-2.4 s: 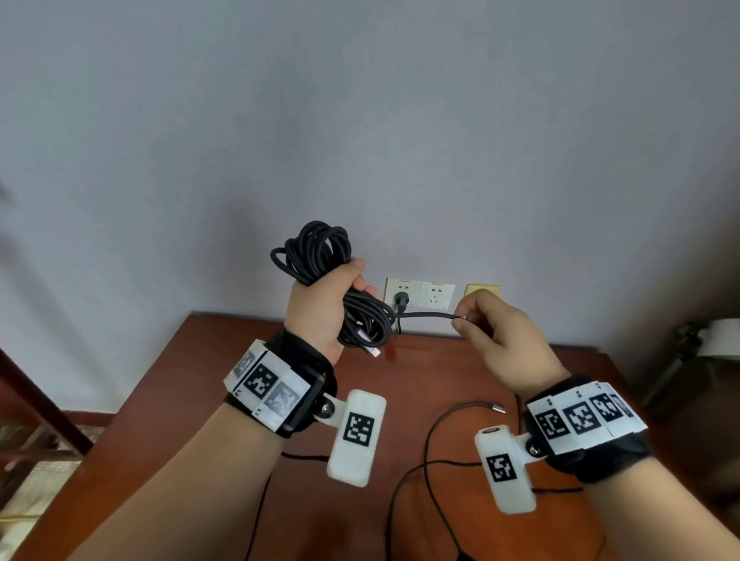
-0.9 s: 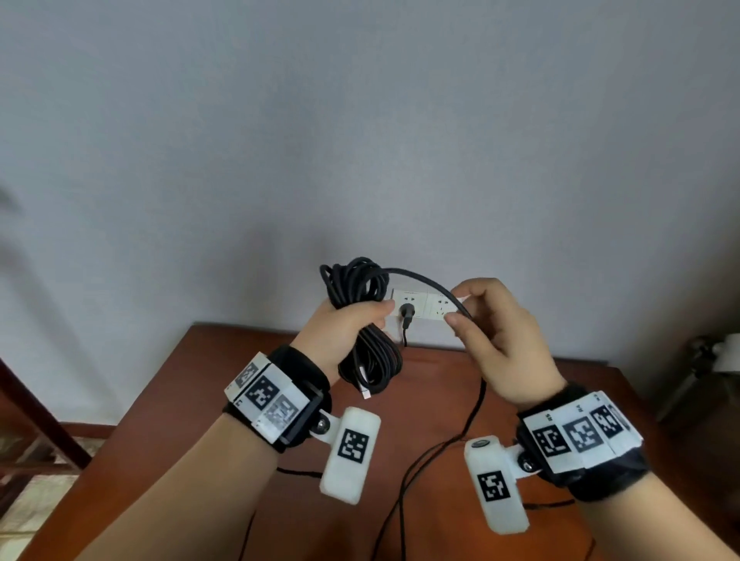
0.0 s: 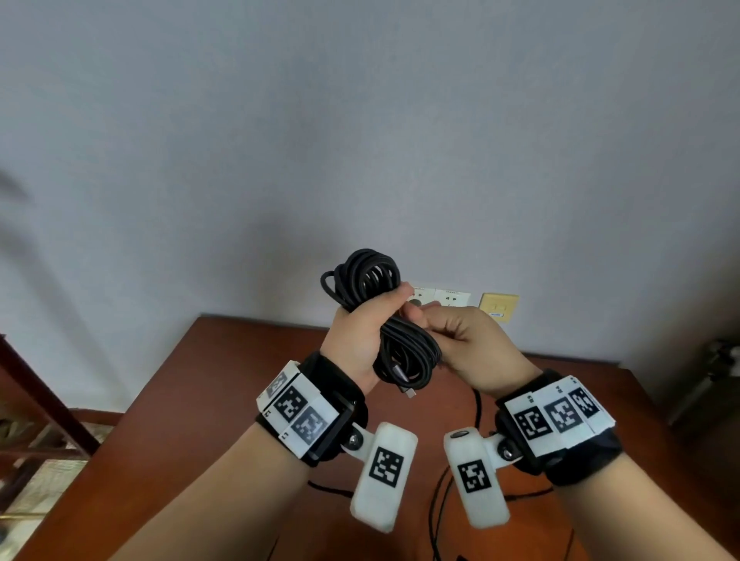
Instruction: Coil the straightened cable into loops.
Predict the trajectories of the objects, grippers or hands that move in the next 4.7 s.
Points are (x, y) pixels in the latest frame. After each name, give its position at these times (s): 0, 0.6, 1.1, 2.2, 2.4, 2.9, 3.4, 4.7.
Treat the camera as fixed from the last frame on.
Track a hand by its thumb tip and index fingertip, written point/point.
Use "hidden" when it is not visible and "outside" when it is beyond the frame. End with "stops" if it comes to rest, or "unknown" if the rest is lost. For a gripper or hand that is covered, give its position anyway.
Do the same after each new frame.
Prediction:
black cable: (386, 320) (338, 283) (357, 284) (366, 313) (387, 319) (401, 325) (335, 282) (405, 335)
left hand: (413, 289)/(414, 300) (352, 249)/(350, 261) (391, 274)/(382, 284) (391, 284)/(389, 293) (408, 297)/(418, 286) (429, 299)/(435, 310) (349, 248)/(342, 262) (439, 353)/(434, 343)
right hand: (410, 326)/(407, 349) (454, 350)/(469, 357) (445, 360)/(426, 359) (460, 324)/(447, 328) (442, 322)/(430, 328) (422, 356)/(408, 362) (436, 385)/(435, 384) (439, 319)/(469, 274)

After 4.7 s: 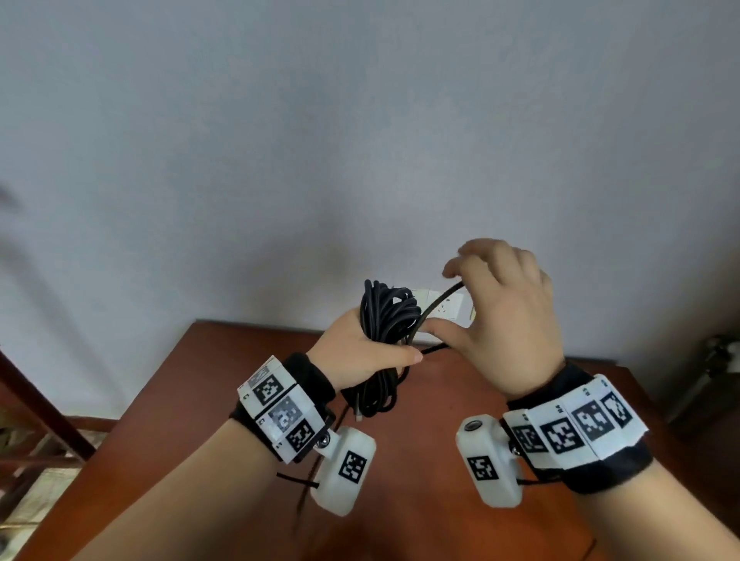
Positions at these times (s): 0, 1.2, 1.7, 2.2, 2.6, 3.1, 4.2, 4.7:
black cable: (385, 338) (338, 272) (314, 276) (391, 343) (386, 339) (396, 343) (369, 275) (418, 279)
left hand: (421, 355)/(415, 345) (344, 232)/(344, 251) (340, 268)/(333, 276) (447, 364)/(433, 352) (424, 345)/(420, 337) (425, 319)/(431, 304) (379, 238)/(379, 252) (445, 278)/(436, 274)
right hand: (419, 322)/(448, 276) (372, 349)/(373, 339) (416, 366)/(392, 358) (405, 352)/(452, 326) (455, 323)/(458, 316) (458, 336)/(448, 350) (507, 341)/(518, 360) (487, 366)/(458, 363)

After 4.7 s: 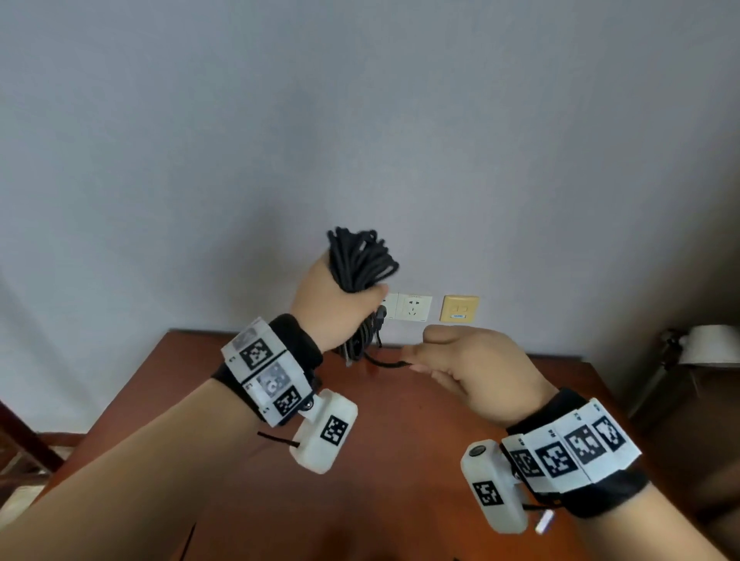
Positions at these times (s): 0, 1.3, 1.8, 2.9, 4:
black cable: (361, 283) (375, 337) (404, 352) (397, 342) (383, 350)
left hand: (387, 281)/(379, 278) (405, 335)/(398, 335) (410, 385)/(407, 358) (424, 367)/(403, 305) (368, 358)/(372, 345)
right hand: (421, 362)/(398, 360) (443, 322)/(429, 291) (404, 362)/(397, 331) (420, 337)/(412, 319) (404, 297)/(396, 301)

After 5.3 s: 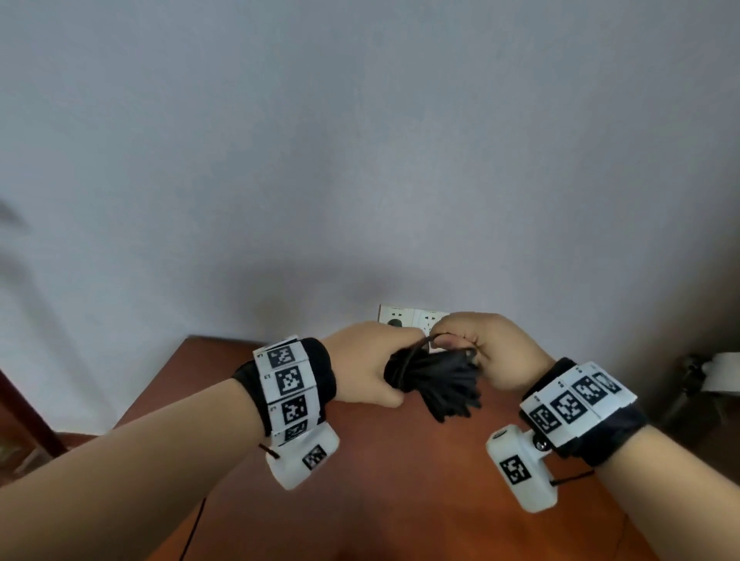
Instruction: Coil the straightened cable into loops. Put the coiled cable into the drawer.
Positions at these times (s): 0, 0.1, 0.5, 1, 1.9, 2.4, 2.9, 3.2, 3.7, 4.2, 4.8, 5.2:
black cable: (414, 370) (414, 349) (396, 316) (396, 326) (410, 325) (414, 336) (429, 360) (436, 369) (435, 386) (402, 371) (359, 438) outside
left hand: (402, 392)/(412, 366) (408, 379)/(412, 351) (399, 334)/(394, 293) (412, 341)/(404, 303) (429, 342)/(424, 298) (429, 347)/(431, 302) (432, 330)/(429, 308) (437, 338)/(433, 308) (428, 351)/(428, 326) (399, 341)/(396, 319) (342, 418)/(341, 414) (312, 545)/(314, 525)
right hand: (435, 345)/(427, 347) (446, 353)/(432, 348) (407, 359)/(414, 355) (421, 333)/(410, 326) (416, 301)/(434, 307) (421, 318)/(410, 308) (428, 333)/(419, 313) (428, 342)/(417, 320) (429, 360)/(418, 341) (396, 388)/(392, 351) (365, 443)/(368, 432) outside/(328, 557)

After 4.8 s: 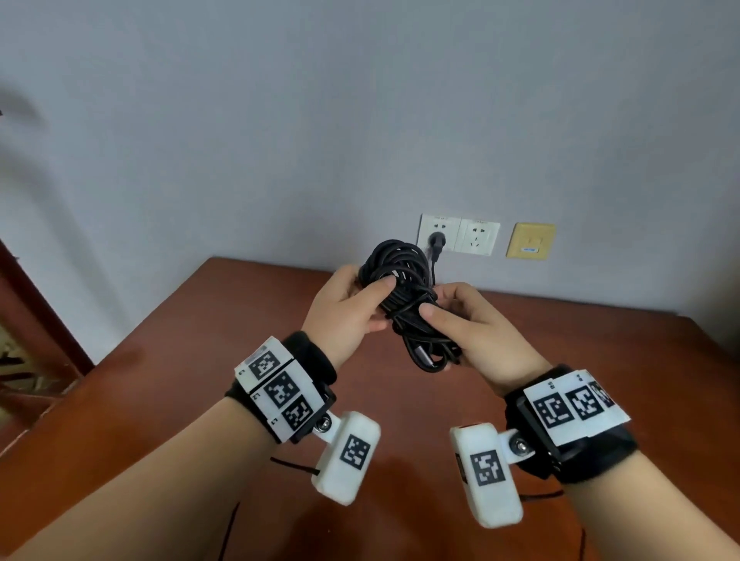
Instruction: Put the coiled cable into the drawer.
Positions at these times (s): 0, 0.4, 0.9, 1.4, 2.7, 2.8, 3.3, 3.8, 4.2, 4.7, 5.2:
black cable: (410, 303) outside outside outside outside outside outside outside outside outside hidden
left hand: (390, 280)/(388, 281) (356, 409)/(356, 394) outside outside outside outside outside outside outside outside outside
right hand: (418, 308)/(421, 302) (361, 507)/(375, 429) outside outside outside outside outside outside outside outside outside

